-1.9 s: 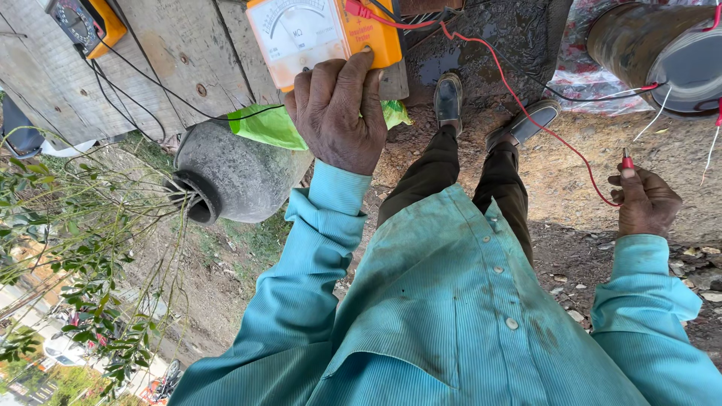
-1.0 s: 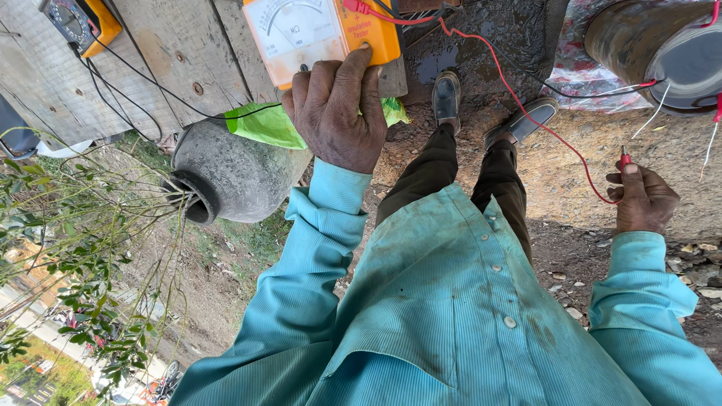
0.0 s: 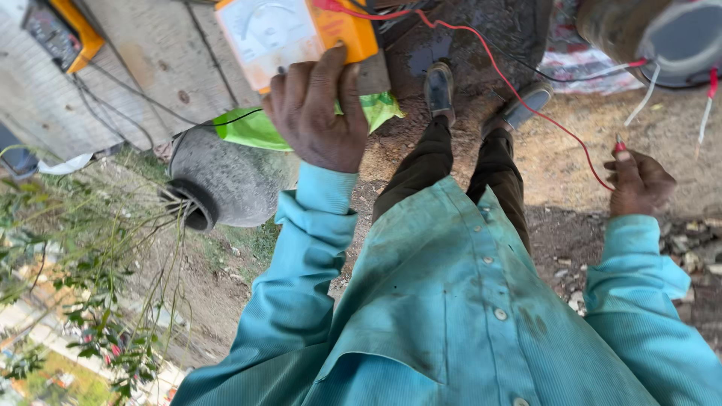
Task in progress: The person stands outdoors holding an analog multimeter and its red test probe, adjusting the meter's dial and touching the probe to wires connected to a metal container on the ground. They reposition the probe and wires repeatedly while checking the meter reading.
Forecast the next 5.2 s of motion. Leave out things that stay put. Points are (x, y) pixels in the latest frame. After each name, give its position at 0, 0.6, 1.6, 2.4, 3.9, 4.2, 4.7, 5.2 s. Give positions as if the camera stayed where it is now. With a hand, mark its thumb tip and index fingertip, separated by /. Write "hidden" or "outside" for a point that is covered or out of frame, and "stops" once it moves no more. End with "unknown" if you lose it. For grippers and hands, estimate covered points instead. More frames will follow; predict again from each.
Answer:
red test probe with clip and lead: (619, 148) (605, 170) (641, 162) (643, 162) (643, 171) (668, 150) (668, 149) (648, 157)
white motor wire with red sleeve: (706, 113) (706, 113) (706, 113) (707, 115) hidden hidden (691, 103) (706, 100)
left hand: (349, 58)/(333, 37) (322, 73)/(314, 55) (308, 62)/(300, 44) (316, 60)/(304, 45) (334, 74)/(318, 55) (352, 51)/(335, 30) (350, 51)/(335, 31) (329, 55)/(320, 38)
right hand: (619, 142)/(616, 138) (609, 167)/(601, 166) (644, 160)/(636, 161) (647, 159)/(638, 158) (663, 151)/(653, 149) (681, 140)/(667, 135) (678, 140)/(664, 137) (654, 152)/(648, 155)

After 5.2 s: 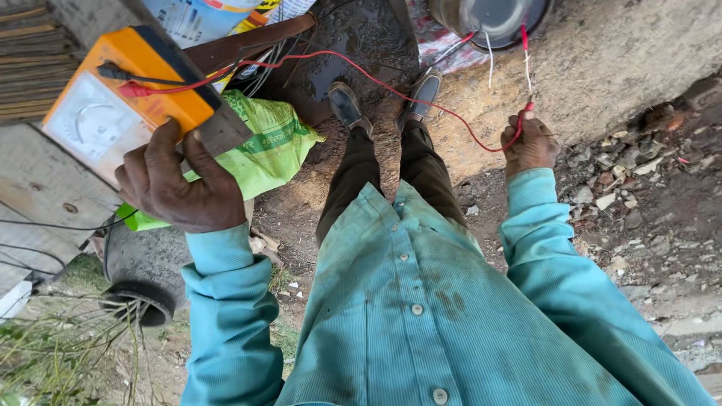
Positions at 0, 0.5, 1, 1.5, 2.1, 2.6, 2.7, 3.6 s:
red test probe with clip and lead: (527, 111) (500, 134) (504, 127) (502, 133) (496, 127) (503, 123) (504, 120) (557, 114)
white motor wire with red sleeve: (527, 62) (508, 66) (516, 60) (516, 58) (506, 56) (503, 55) (502, 50) (545, 52)
left hand: (192, 133)/(176, 122) (176, 137)/(163, 122) (173, 132)/(158, 120) (181, 125)/(156, 112) (324, 155)/(308, 131) (391, 168)/(391, 149) (399, 152)/(400, 139) (554, 38)/(557, 34)
right hand: (529, 105)/(527, 109) (503, 138)/(498, 140) (504, 128)/(498, 127) (508, 124)/(503, 117) (481, 132)/(488, 124) (500, 132)/(494, 135) (504, 129)/(497, 132) (566, 132)/(560, 132)

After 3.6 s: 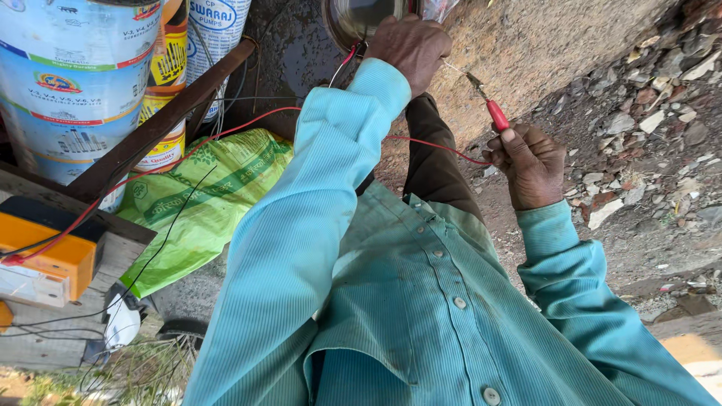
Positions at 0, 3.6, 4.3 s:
red test probe with clip and lead: (496, 115) (464, 96) (449, 97)
white motor wire with red sleeve: (451, 65) (424, 55) (429, 51)
left hand: (455, 49)/(458, 43) (420, 52)/(415, 53) (424, 46)/(420, 44)
right hand: (509, 133)/(504, 133) (490, 93)/(464, 96) (450, 66)/(441, 68)

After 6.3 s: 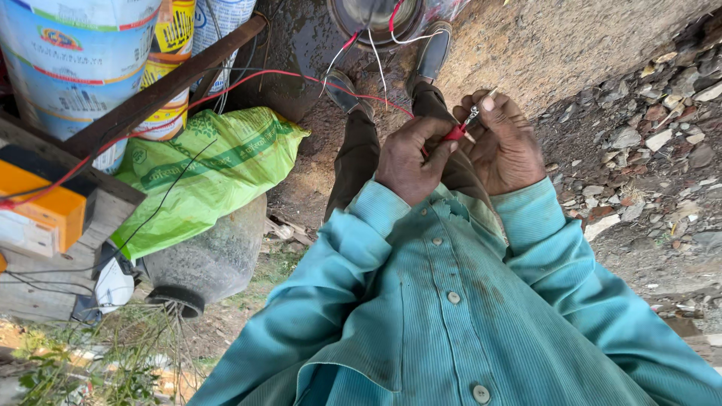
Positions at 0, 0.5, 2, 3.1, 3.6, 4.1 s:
red test probe with clip and lead: (456, 132) (439, 156) (476, 141) (510, 81) (487, 92) (503, 100)
left hand: (454, 143)/(451, 128) (441, 171)/(439, 158) (473, 159)/(472, 135) (433, 132)/(431, 123) (391, 136)/(392, 128) (354, 118)/(355, 112)
right hand: (490, 104)/(482, 99) (472, 141)/(470, 137) (503, 131)/(496, 126) (523, 94)/(507, 101) (496, 111)/(490, 111) (507, 124)/(501, 117)

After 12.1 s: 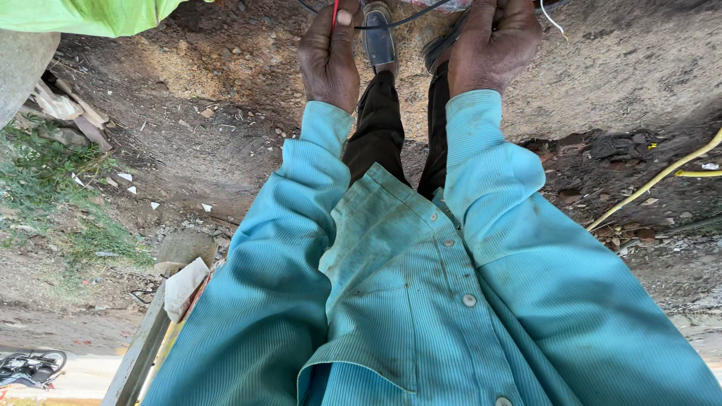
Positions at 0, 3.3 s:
black test lead: (406, 19) (465, 26)
right hand: outside (477, 40)/(468, 36)

